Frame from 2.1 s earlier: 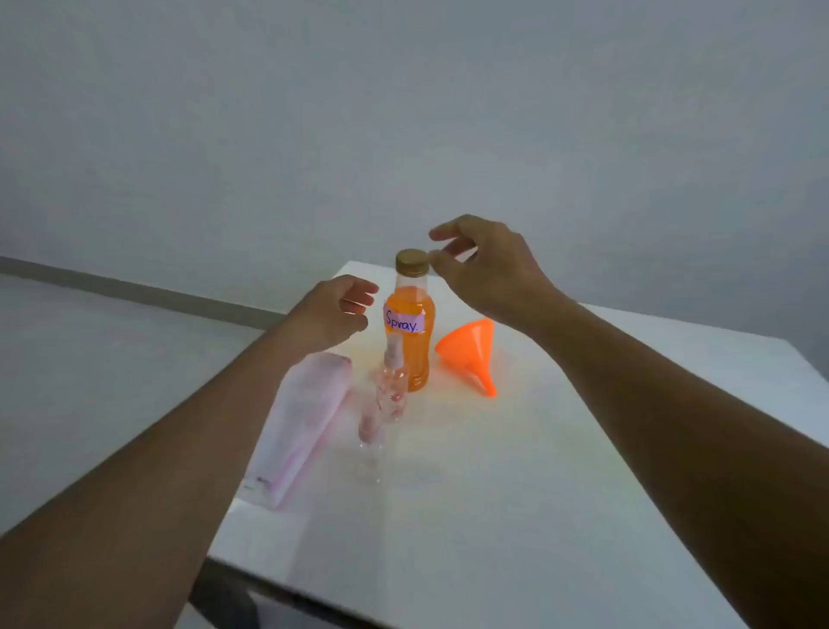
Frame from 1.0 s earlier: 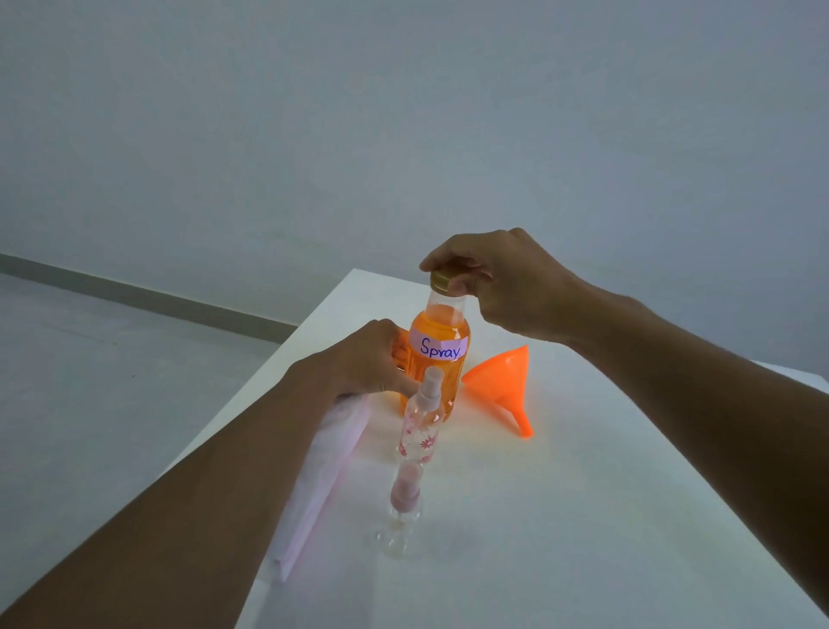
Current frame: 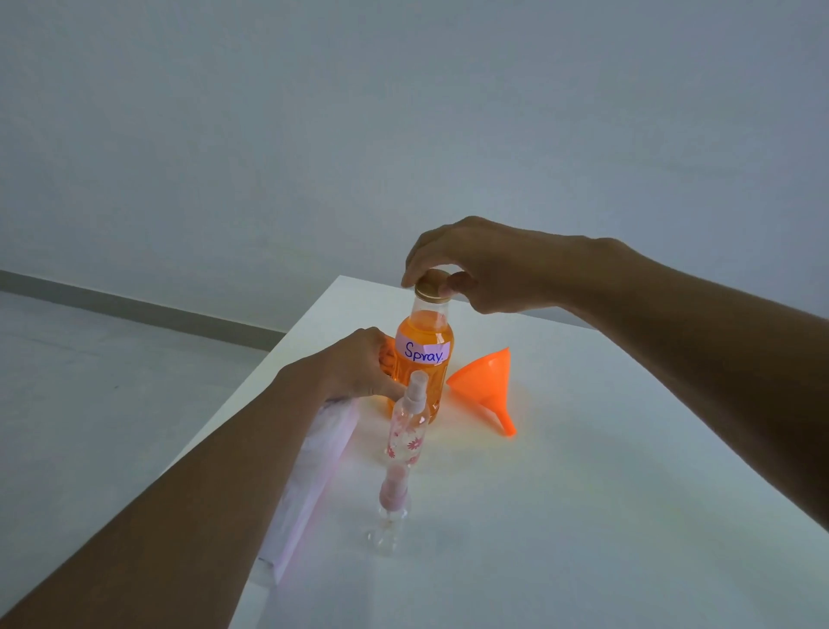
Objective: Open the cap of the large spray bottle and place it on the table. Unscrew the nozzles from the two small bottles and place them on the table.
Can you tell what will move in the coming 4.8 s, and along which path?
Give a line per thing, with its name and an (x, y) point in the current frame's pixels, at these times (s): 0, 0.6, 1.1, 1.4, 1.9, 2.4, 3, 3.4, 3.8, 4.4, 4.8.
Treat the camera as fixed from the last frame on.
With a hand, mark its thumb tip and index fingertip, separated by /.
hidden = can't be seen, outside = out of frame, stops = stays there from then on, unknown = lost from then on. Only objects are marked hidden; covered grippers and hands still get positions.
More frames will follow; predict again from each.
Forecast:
gold bottle cap: (434, 283) (433, 272) (462, 404) (458, 427) (464, 432) stops
small clear bottle with floral print: (407, 436) (407, 436) (407, 436) (407, 436) (407, 436) (410, 421) (640, 488) outside (788, 616) (754, 589) (777, 613)
pale pinkish-white spray nozzle: (416, 390) (416, 390) (416, 390) (416, 390) (416, 390) (441, 389) (734, 413) outside outside (816, 536) outside
left hand: (427, 393)/(411, 383) (423, 395)/(404, 387) (418, 396)/(410, 385) (417, 397)/(407, 389) (380, 450)/(388, 422) (426, 448)/(415, 412) (711, 516)/(674, 508) outside outside/(785, 626) (793, 615)/(771, 603) outside/(781, 624)
right hand: (446, 292)/(405, 270) (468, 277)/(415, 264) (459, 417)/(476, 407) (457, 434)/(465, 441) (478, 427)/(473, 403) (427, 404)/(439, 391) (700, 427)/(706, 453) outside/(797, 501) outside/(797, 505) (795, 570)/(760, 476) outside

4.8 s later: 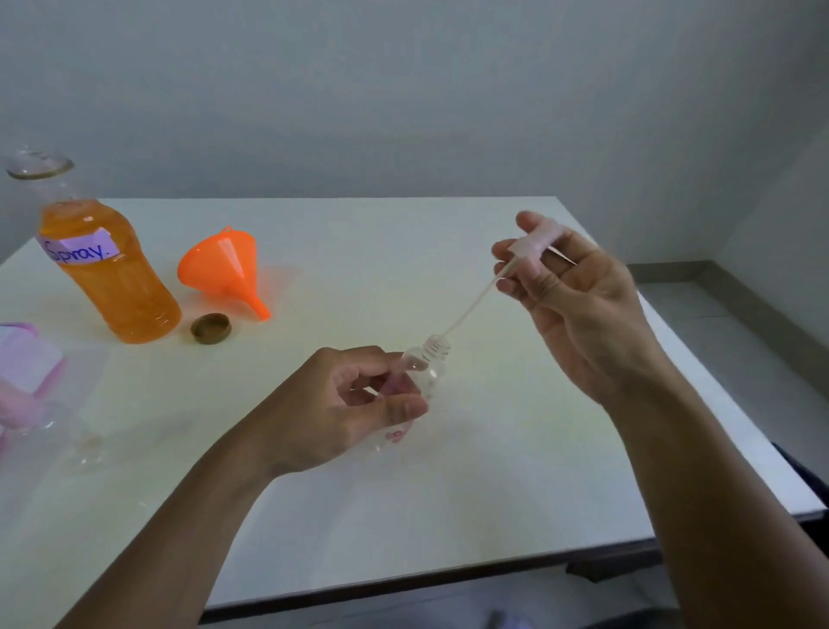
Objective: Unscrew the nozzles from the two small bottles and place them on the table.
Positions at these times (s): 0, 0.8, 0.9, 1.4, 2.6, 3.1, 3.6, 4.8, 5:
small clear bottle with floral print: (409, 386) (543, 328) (548, 330) (558, 336) (568, 333) stops
pale pinkish-white spray nozzle: (535, 243) (570, 321) (568, 324) (582, 342) (536, 330) stops
small plain clear bottle: (67, 437) (67, 437) (67, 437) (67, 437) (67, 437) (254, 398) (347, 362) (364, 375) (363, 377)
pink spray nozzle: (16, 406) (16, 406) (16, 406) (16, 406) (16, 406) (300, 348) (387, 322) (403, 314) (403, 315)
left hand: (422, 402)/(423, 395) (568, 345)/(547, 318) (573, 349)/(551, 319) (571, 376)/(551, 330) (110, 429)/(15, 405) (292, 401)/(272, 350) (366, 370)/(369, 351) (375, 377)/(389, 365) (376, 378)/(386, 360)
right hand: (534, 260)/(524, 230) (564, 331)/(577, 319) (562, 332)/(574, 322) (567, 330)/(575, 328) (268, 439)/(262, 441) (259, 354)/(290, 365) (376, 349)/(389, 277) (387, 336)/(391, 278) (387, 333)/(391, 315)

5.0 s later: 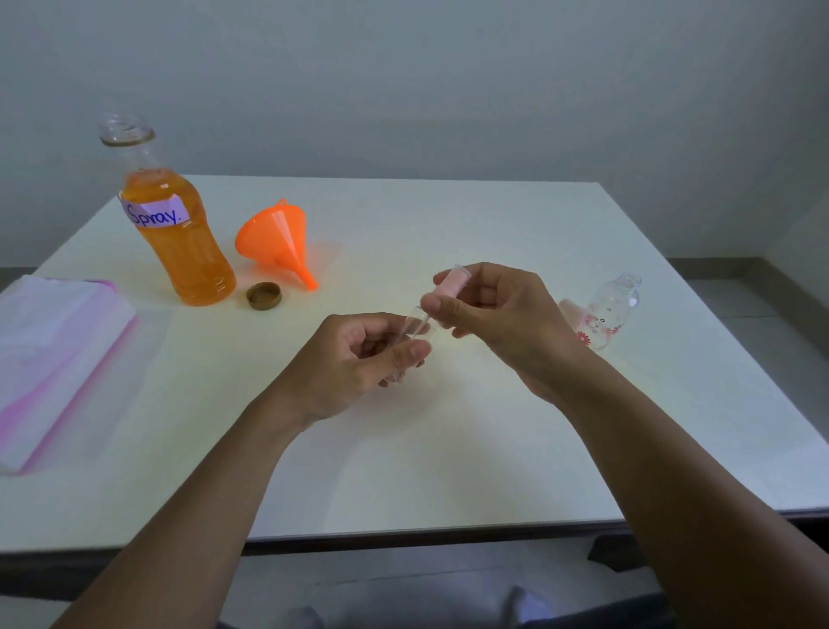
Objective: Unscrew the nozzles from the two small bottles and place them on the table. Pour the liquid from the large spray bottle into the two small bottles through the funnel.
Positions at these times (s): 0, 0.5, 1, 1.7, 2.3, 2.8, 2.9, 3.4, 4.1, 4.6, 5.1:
large bottle labeled Spray: (171, 220) (171, 220) (171, 220) (171, 220) (171, 220) (171, 225) (170, 226) (244, 258) (276, 277) (273, 247) (285, 210)
orange funnel: (276, 240) (276, 240) (276, 240) (276, 240) (276, 240) (278, 231) (270, 206) (409, 167) (430, 225) (428, 236) (420, 237)
pink spray nozzle: (449, 285) (532, 208) (460, 313) stops
left hand: (422, 344)/(429, 329) (416, 355)/(413, 332) (429, 347)/(409, 318) (327, 342)/(335, 298) (202, 259)/(117, 219) (210, 240)/(152, 213) (209, 242)/(155, 212) (288, 291)/(237, 237) (309, 305)/(262, 253) (301, 284)/(264, 222) (284, 258)/(263, 169)
right hand: (433, 302)/(436, 286) (515, 226)/(517, 198) (441, 325)/(462, 309) (476, 311)/(484, 293) (256, 245)/(293, 206) (223, 219)/(297, 197) (212, 199)/(290, 171) (388, 227)/(432, 139) (437, 272)/(453, 182) (433, 289)/(449, 196) (418, 300)/(439, 192)

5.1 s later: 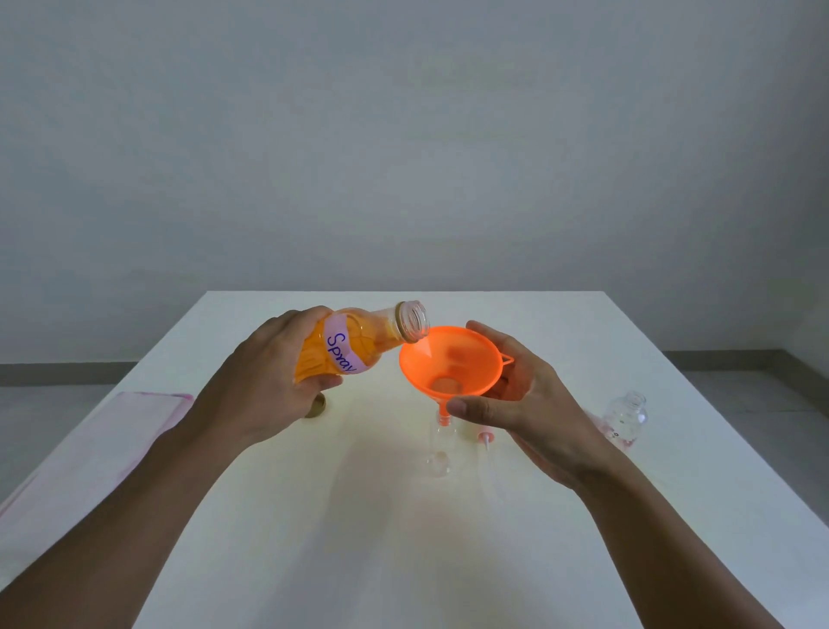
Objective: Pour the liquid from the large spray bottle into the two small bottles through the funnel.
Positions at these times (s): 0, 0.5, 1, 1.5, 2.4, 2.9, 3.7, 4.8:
large bottle labeled Spray: (342, 342) (353, 334) (356, 327) (352, 322) (353, 326) (353, 327) (352, 327) (351, 338)
left hand: (339, 381)/(327, 312) (340, 366)/(335, 297) (335, 358)/(339, 293) (330, 354)/(335, 290) (332, 356)/(337, 292) (333, 358)/(337, 293) (331, 358)/(337, 295) (351, 376)/(334, 307)
right hand: (452, 426)/(465, 330) (452, 420)/(468, 329) (456, 417)/(471, 329) (453, 418)/(470, 328) (454, 415)/(469, 329) (458, 413)/(471, 327) (458, 412)/(469, 326) (457, 404)/(468, 319)

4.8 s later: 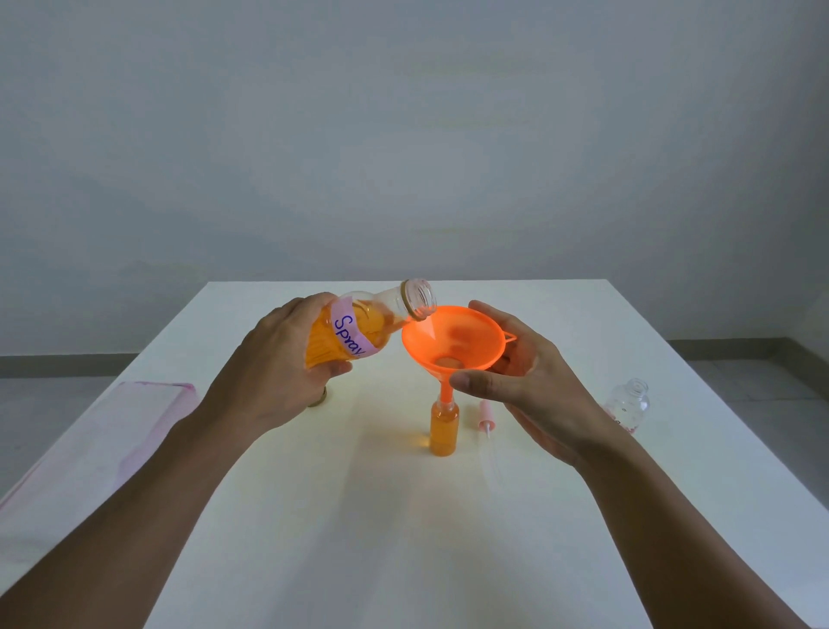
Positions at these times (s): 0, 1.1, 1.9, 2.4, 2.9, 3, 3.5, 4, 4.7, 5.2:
large bottle labeled Spray: (350, 327) (351, 333) (511, 303) (532, 302) (544, 297) (546, 296) (553, 292) stops
orange funnel: (453, 344) (500, 310) (689, 324) (672, 332) (676, 335) (676, 336) (673, 336) (678, 334) (671, 334) (669, 334)
left hand: (350, 365)/(332, 296) (372, 371)/(342, 314) (526, 342)/(494, 278) (535, 342)/(510, 271) (525, 329)/(527, 263) (523, 330)/(528, 263) (521, 322)/(537, 257) stops
right hand: (456, 392)/(467, 306) (512, 355)/(520, 281) (716, 365)/(687, 298) (678, 378)/(683, 302) (676, 380)/(692, 301) (676, 381)/(692, 302) (672, 380)/(689, 304) (680, 377)/(691, 304) (670, 378)/(686, 304) (673, 378)/(684, 305)

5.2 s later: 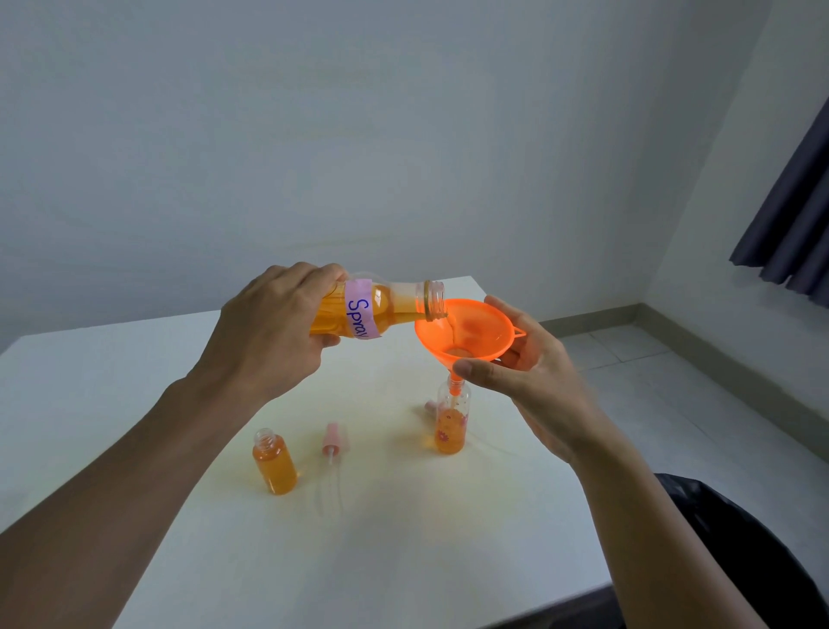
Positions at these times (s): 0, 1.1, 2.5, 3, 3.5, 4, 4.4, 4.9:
large bottle labeled Spray: (360, 307) (358, 308) (362, 306) (356, 310) (353, 314) (349, 312) (343, 313) (340, 312)
left hand: (333, 338)/(334, 271) (329, 337)/(332, 271) (332, 335)/(336, 268) (336, 342)/(330, 274) (346, 351)/(330, 284) (344, 352)/(324, 288) (341, 352)/(318, 285) (340, 353)/(315, 284)
right hand: (458, 380)/(483, 303) (458, 378)/(483, 301) (460, 376)/(485, 301) (456, 374)/(481, 299) (457, 373)/(480, 291) (462, 371)/(484, 292) (458, 370)/(488, 287) (457, 366)/(487, 282)

